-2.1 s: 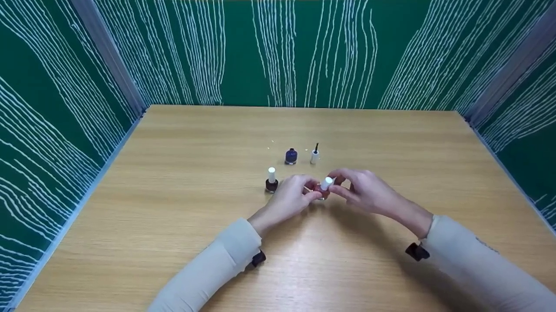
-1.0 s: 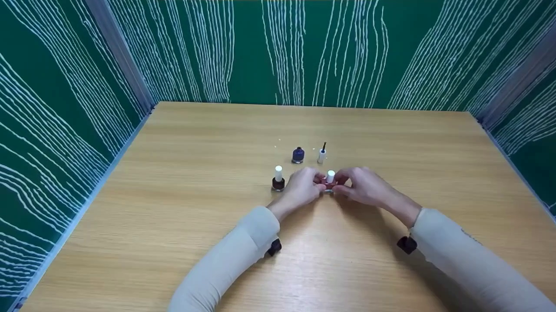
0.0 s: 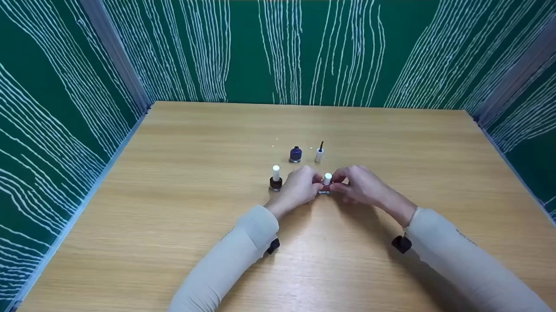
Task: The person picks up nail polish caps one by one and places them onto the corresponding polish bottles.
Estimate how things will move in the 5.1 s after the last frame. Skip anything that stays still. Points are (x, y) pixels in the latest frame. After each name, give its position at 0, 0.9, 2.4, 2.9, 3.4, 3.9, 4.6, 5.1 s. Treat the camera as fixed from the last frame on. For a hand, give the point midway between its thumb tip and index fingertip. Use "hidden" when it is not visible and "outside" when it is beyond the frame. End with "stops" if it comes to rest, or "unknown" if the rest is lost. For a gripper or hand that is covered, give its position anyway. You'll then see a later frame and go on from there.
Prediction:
left hand: (334, 184) (334, 185) (317, 145) (294, 144) (294, 151) (301, 156) (306, 153) (307, 155)
right hand: (341, 185) (341, 186) (355, 166) (353, 163) (355, 163) (357, 169) stops

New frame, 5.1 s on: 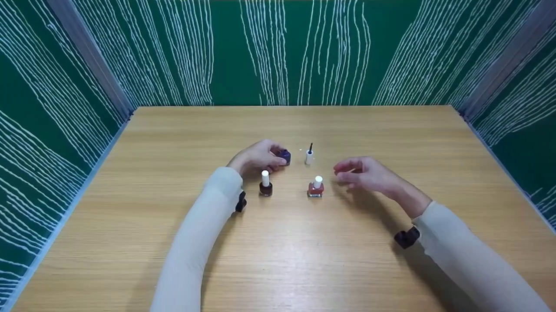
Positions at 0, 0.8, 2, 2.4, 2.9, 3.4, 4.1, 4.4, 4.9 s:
dark blue nail polish bottle: (285, 158) (279, 160) (273, 163) (268, 165) (263, 164) (252, 164) (244, 172) (240, 175) (236, 179)
left hand: (297, 157) (292, 160) (288, 164) (283, 165) (277, 163) (267, 163) (260, 173) (256, 175) (252, 179)
right hand: (347, 171) (345, 172) (343, 171) (341, 167) (333, 160) (322, 154) stops

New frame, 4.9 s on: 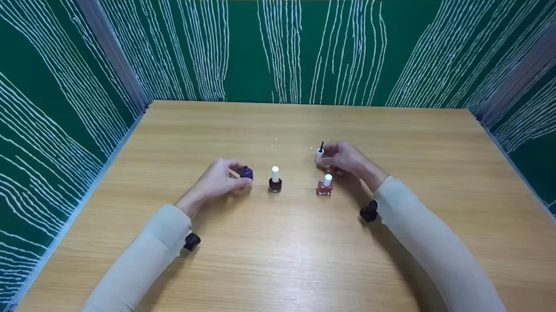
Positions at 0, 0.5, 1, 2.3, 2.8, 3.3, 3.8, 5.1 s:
dark blue nail polish bottle: (246, 174) (247, 182) (256, 192) (303, 212) (311, 210) (312, 210) (314, 208) (314, 206)
white nail polish cap with brush: (320, 154) (320, 155) (321, 155) (380, 185) (378, 197) (372, 200) (368, 201) (362, 189)
left hand: (261, 175) (262, 184) (273, 194) (318, 217) (325, 215) (327, 215) (329, 213) (329, 210)
right hand: (330, 156) (328, 156) (330, 158) (386, 191) (388, 204) (382, 208) (379, 208) (370, 192)

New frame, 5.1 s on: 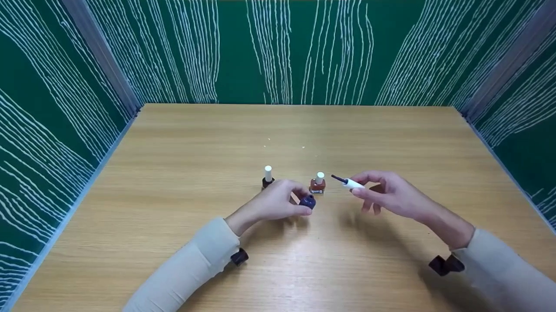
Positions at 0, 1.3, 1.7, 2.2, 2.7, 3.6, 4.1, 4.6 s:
white nail polish cap with brush: (353, 185) (351, 183) (346, 184) (342, 187) (341, 187) stops
right hand: (361, 188) (362, 182) (357, 182) (353, 187) stops

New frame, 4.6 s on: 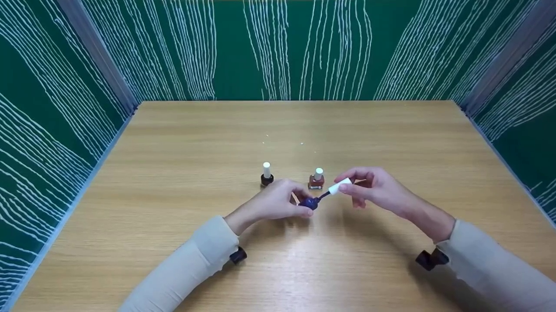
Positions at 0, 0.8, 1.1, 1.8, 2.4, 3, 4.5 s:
white nail polish cap with brush: (338, 186) (337, 187) (335, 189) (332, 194) (328, 197) (326, 199) (323, 193)
right hand: (349, 185) (347, 186) (346, 189) (342, 194) (338, 198) (334, 200) (341, 191)

